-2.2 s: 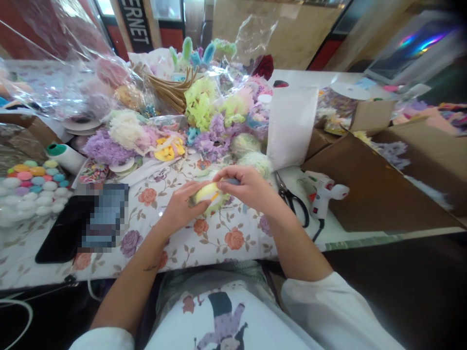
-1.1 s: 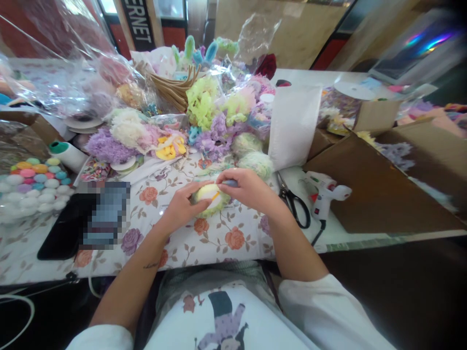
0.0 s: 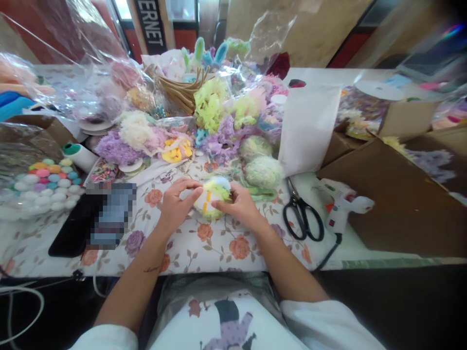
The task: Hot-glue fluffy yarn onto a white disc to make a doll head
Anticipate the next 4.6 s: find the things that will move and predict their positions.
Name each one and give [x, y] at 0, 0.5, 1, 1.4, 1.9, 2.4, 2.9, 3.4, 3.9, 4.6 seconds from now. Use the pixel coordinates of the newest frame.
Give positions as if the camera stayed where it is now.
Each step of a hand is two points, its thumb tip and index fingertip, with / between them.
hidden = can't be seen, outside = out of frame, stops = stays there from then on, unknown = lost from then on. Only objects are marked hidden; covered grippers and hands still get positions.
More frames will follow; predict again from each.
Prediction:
white disc with fluffy yellow-green yarn: [212, 197] [212, 199] [215, 198] [215, 197] [214, 196] [216, 194] [215, 194] [208, 189] [213, 193] [218, 187]
left hand: [201, 188]/[202, 188] [203, 191]/[203, 195] [206, 197]/[211, 192] [206, 195]/[208, 189] [207, 195]/[207, 187] [210, 199]/[213, 185] [205, 195]/[210, 185] [202, 188]/[199, 176] [207, 191]/[206, 183] [211, 197]/[208, 177]
right hand: [211, 203]/[214, 188] [211, 205]/[212, 193] [213, 203]/[215, 192] [212, 203]/[214, 190] [213, 203]/[214, 188] [215, 201]/[217, 187] [215, 201]/[216, 185] [216, 196]/[222, 175] [213, 201]/[214, 193] [217, 193]/[218, 186]

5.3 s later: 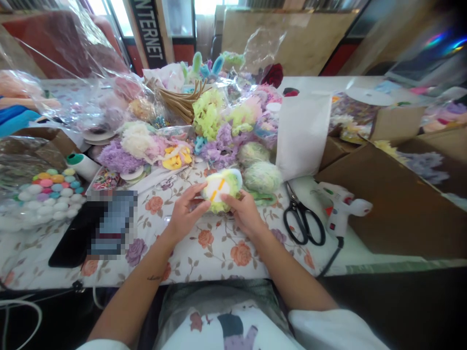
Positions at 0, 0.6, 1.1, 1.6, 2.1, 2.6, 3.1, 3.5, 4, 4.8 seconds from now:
white disc with fluffy yellow-green yarn: [221, 191] [221, 188] [223, 187] [226, 184] [213, 200] [209, 193] [201, 186] [199, 185] [207, 185] [214, 196]
left hand: [210, 201]/[209, 184] [210, 201]/[208, 181] [212, 205]/[210, 183] [214, 205]/[213, 187] [208, 204]/[201, 183] [208, 201]/[199, 180] [203, 197]/[199, 184] [198, 197]/[196, 184] [211, 204]/[201, 190] [207, 199]/[214, 190]
right hand: [220, 194]/[221, 187] [221, 195]/[222, 186] [222, 192]/[224, 186] [226, 187]/[228, 182] [213, 207]/[214, 193] [219, 187]/[221, 186] [217, 188]/[206, 179] [212, 195]/[209, 195] [214, 211]/[207, 206] [213, 205]/[220, 191]

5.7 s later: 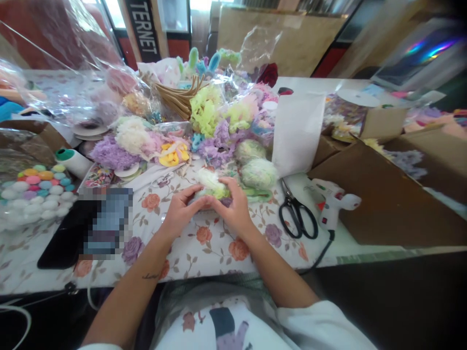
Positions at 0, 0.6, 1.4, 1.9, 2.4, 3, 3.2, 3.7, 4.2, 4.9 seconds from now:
white disc with fluffy yellow-green yarn: [211, 188] [215, 189] [195, 182] [195, 181] [201, 179] stops
black-handled scissors: [295, 209] [295, 209] [295, 210] [259, 233] [228, 232] [227, 230] [226, 229] [224, 230] [222, 229] [220, 230]
left hand: [208, 197]/[205, 188] [210, 199]/[207, 190] [188, 183]/[182, 178] [189, 183]/[186, 176] [196, 188]/[195, 180] stops
right hand: [209, 196]/[216, 182] [215, 196]/[218, 188] [295, 217]/[302, 222] [268, 235]/[249, 248] [230, 232]/[228, 251] [227, 229]/[229, 251] [226, 229]/[227, 250] [222, 232]/[227, 249] [224, 231]/[222, 249] [219, 232]/[219, 248]

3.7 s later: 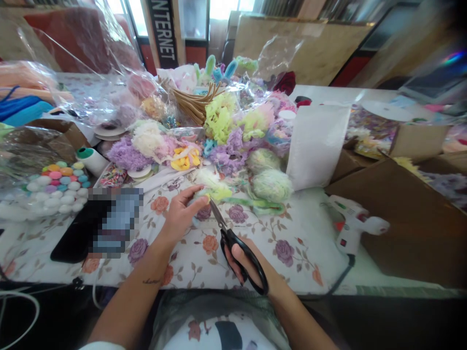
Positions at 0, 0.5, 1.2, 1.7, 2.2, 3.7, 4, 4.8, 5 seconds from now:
white disc with fluffy yellow-green yarn: [214, 187] [213, 186] [214, 186] [214, 186] [214, 186] [205, 187] [203, 183] [200, 180] [200, 180]
black-handled scissors: [233, 243] [231, 241] [229, 242] [229, 243] [227, 241] [271, 237] [272, 231] [276, 234] [276, 234]
left hand: [206, 196]/[203, 186] [205, 196]/[203, 185] [205, 196]/[203, 186] [206, 197]/[204, 186] [206, 197]/[204, 186] [202, 194]/[196, 180] [208, 200]/[195, 178] [193, 190]/[186, 183] [195, 191]/[189, 184]
right hand: [232, 245]/[234, 263] [233, 244]/[229, 262] [229, 245]/[227, 260] [226, 248]/[228, 262] [225, 245]/[226, 260] [274, 242]/[281, 242] [266, 227]/[266, 220] [234, 226]/[230, 227] [293, 224]/[290, 222]

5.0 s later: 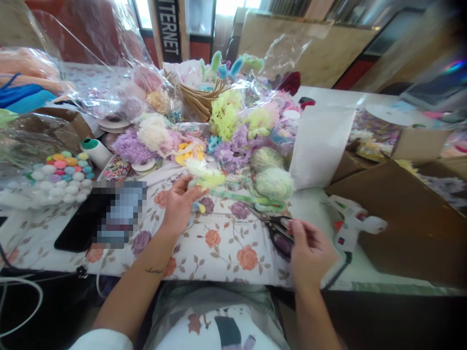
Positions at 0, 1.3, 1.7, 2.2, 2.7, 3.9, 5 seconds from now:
white hot glue gun: [353, 221] [245, 219] [241, 216] stops
right hand: [296, 221]/[293, 219] [229, 229]/[224, 226] [225, 224]/[224, 232] stops

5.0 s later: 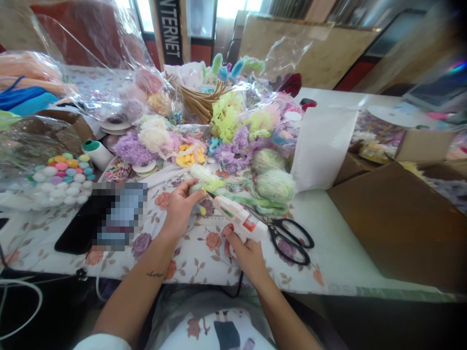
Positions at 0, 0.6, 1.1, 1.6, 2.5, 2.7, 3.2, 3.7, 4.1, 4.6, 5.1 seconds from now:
white disc with fluffy yellow-green yarn: [207, 180] [204, 180] [208, 184] [213, 185] [221, 193] [221, 192] [223, 194] [223, 196] [227, 196] [225, 200] [228, 194]
white hot glue gun: [243, 219] [255, 229] [358, 224] stops
left hand: [206, 190]/[200, 181] [202, 187]/[193, 181] [203, 189]/[198, 184] [208, 191]/[202, 184] [217, 198]/[212, 189] [217, 199]/[211, 190] [213, 197]/[213, 191] [208, 187]/[215, 188] [210, 191]/[207, 186] [215, 194]/[214, 192] [205, 210]/[200, 221]
right hand: [225, 227]/[225, 236] [239, 236]/[235, 235] [335, 220]/[334, 231] [311, 234]/[308, 232] [225, 201]/[224, 190] [226, 202]/[224, 192] [222, 204]/[225, 194] [225, 201]/[226, 192] [227, 195]/[229, 189] [222, 200]/[230, 196] [230, 194]/[233, 188]

